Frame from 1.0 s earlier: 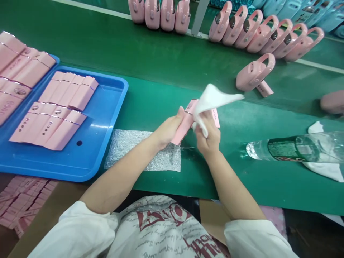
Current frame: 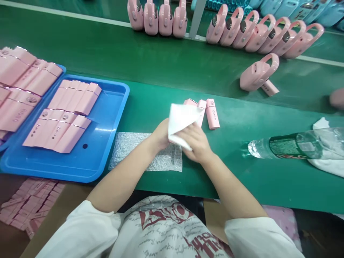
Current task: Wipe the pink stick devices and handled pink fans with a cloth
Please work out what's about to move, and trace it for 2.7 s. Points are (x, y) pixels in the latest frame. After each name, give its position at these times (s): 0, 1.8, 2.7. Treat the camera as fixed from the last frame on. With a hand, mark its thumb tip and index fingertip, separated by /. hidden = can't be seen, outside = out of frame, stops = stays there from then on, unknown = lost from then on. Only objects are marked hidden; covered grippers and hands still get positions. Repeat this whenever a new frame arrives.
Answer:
white wiping cloth: (182, 122) (216, 113) (190, 137)
left hand: (185, 116)/(188, 126) (192, 124)/(190, 108) (181, 135)/(185, 133)
right hand: (183, 139)/(173, 126) (234, 104)/(222, 102) (196, 136)/(190, 137)

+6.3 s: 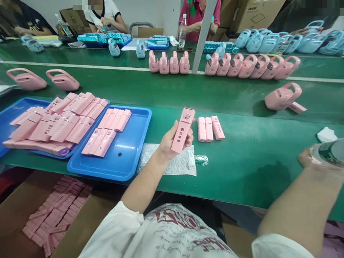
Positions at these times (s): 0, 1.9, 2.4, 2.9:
white wiping cloth: (181, 161) (181, 139) (225, 122) (220, 130)
pink stick device: (183, 130) (189, 123) (189, 139) (193, 140)
left hand: (177, 118)/(195, 119) (179, 122)/(193, 126) (172, 120)/(204, 132) (193, 125)/(205, 138)

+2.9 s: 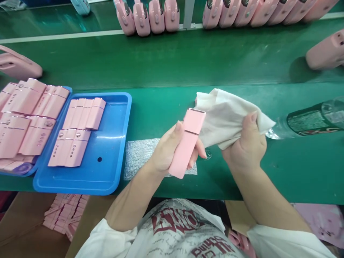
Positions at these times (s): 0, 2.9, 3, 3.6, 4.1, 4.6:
white wiping cloth: (228, 117) (170, 152) (167, 158) (223, 105) (218, 107) (215, 110)
pink stick device: (187, 143) (171, 120) (170, 121) (185, 118) (192, 116) (192, 116)
pink stick device: (95, 113) (95, 113) (95, 113) (95, 113) (95, 113) (125, 116)
left hand: (184, 119)/(206, 136) (165, 111)/(181, 115) (161, 109)/(180, 113) (185, 117)/(185, 110) (128, 109)/(120, 100) unknown
right hand: (248, 116)/(236, 98) (186, 173)/(167, 152) (185, 175)/(167, 156) (238, 103)/(226, 103) (235, 104)/(228, 103) (231, 103)/(224, 101)

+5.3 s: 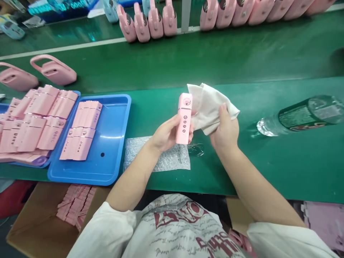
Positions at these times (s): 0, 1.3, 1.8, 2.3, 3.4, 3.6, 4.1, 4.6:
white wiping cloth: (210, 107) hidden (185, 111) (211, 110) (211, 112) (211, 112) (212, 111) (185, 112)
pink stick device: (184, 119) (189, 128) (179, 137) (189, 133) (190, 134) (191, 135) (190, 136) (179, 139)
left hand: (184, 115)/(198, 115) (163, 106)/(206, 121) (163, 108)/(200, 120) (168, 108)/(207, 128) (174, 110)/(205, 130) (187, 116)/(202, 137) (187, 116)/(202, 140) (179, 110)/(189, 136)

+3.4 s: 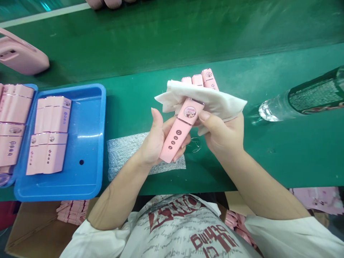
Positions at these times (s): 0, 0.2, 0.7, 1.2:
white wiping cloth: (207, 100) (207, 101) (208, 100) (169, 104)
pink stick device: (181, 130) (182, 132) (182, 132) (167, 138)
left hand: (155, 102)/(200, 124) (174, 109)/(196, 134) (174, 109)/(196, 138) (163, 101)/(179, 135)
right hand: (198, 111)/(198, 100) (197, 113)/(199, 103) (200, 112)/(197, 102) (178, 136)/(172, 106)

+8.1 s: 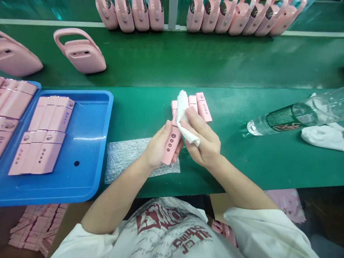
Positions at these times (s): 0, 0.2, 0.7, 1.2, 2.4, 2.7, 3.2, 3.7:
white wiping cloth: (184, 117) (182, 117) (186, 115) (207, 125) (175, 120) (190, 120) (190, 114) (187, 121)
pink stick device: (172, 142) (173, 141) (177, 142) (179, 139) (178, 139) (178, 138) (181, 143) (176, 139)
right hand: (191, 137)/(188, 117) (186, 136)/(183, 116) (187, 135)/(186, 114) (210, 136)/(201, 111) (177, 150)/(171, 129) (191, 134)/(192, 112) (189, 138)/(189, 119) (190, 138)/(181, 121)

